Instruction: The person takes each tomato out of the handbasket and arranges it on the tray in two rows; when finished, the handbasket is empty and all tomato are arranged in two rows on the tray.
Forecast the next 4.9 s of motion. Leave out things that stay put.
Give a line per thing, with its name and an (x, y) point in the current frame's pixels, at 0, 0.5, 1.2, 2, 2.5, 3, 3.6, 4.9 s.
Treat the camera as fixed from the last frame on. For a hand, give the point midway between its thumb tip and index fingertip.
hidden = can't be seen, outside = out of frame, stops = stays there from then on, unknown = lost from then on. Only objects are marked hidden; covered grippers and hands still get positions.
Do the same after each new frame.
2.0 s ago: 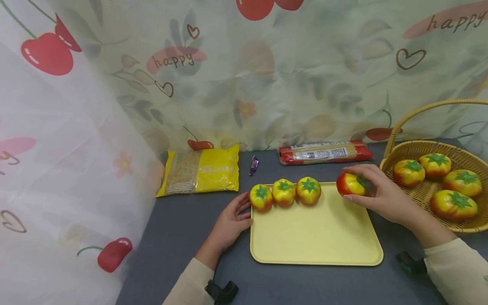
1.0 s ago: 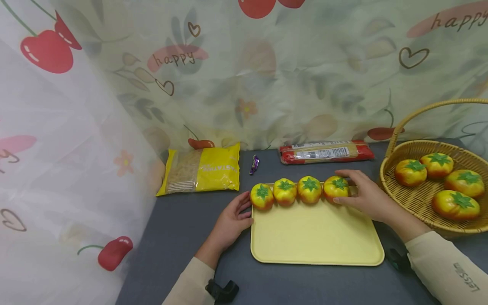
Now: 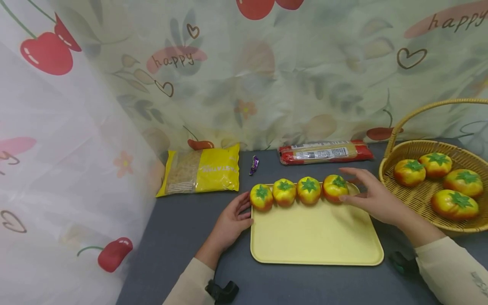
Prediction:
yellow-red tomato: (454, 204) (454, 204) (454, 204) (454, 204) (446, 201) (440, 207) (441, 202) (411, 181)
right hand: (335, 181) (359, 168) (418, 159) (443, 166) (422, 183) (413, 192) (419, 183) (395, 176)

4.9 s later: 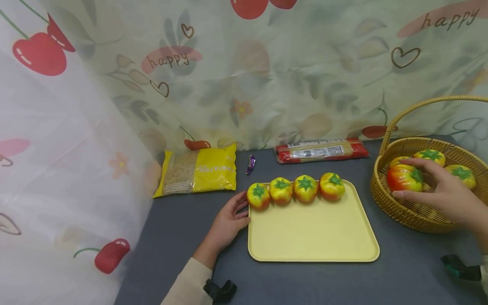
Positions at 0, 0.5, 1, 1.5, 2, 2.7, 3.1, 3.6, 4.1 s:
yellow-red tomato: (405, 180) (367, 188) (330, 206) (301, 222) (281, 226) (267, 221) (265, 219) (265, 216) (264, 214)
right hand: (390, 174) (358, 184) (322, 203) (296, 218) (277, 221) (264, 219) (263, 216) (263, 213) (263, 211)

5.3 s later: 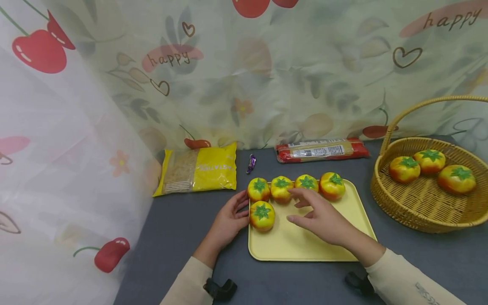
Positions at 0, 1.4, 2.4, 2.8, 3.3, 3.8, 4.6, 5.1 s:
yellow-red tomato: (404, 169) (404, 169) (404, 169) (402, 170) (399, 174) (400, 163) (335, 188) (308, 208)
right hand: (287, 201) (372, 161) (408, 150) (394, 161) (388, 168) (389, 159) (328, 186) (303, 206)

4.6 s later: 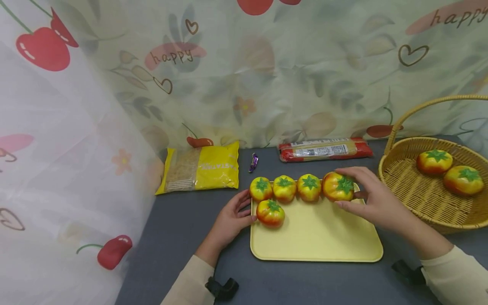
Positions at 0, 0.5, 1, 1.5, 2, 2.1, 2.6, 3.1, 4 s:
yellow-red tomato: (339, 187) (311, 208) (300, 212) (297, 213) stops
right hand: (331, 186) (305, 205) (294, 209) (292, 210) (293, 210) (293, 209) (305, 197) (334, 178) (410, 148)

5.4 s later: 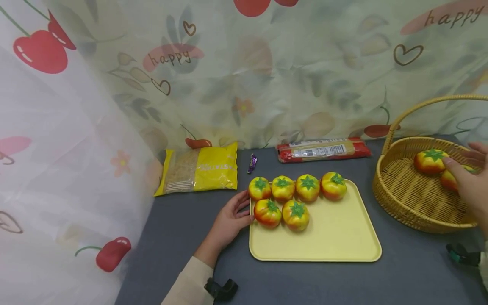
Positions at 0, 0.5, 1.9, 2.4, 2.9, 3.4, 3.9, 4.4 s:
yellow-red tomato: (456, 179) (458, 179) (413, 180) (414, 172) (401, 169) (377, 176) (351, 194) (335, 208)
right hand: (452, 149) (452, 156) (398, 175) (403, 167) (392, 164) (372, 174) (345, 191) (329, 204)

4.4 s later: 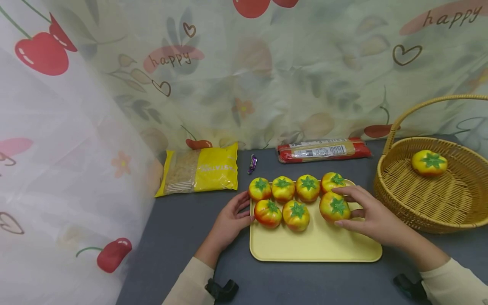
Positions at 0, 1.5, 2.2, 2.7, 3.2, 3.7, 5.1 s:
yellow-red tomato: (335, 208) (323, 213) stops
right hand: (329, 204) (319, 208) (319, 205) (325, 202) (342, 186) (370, 166) (438, 143)

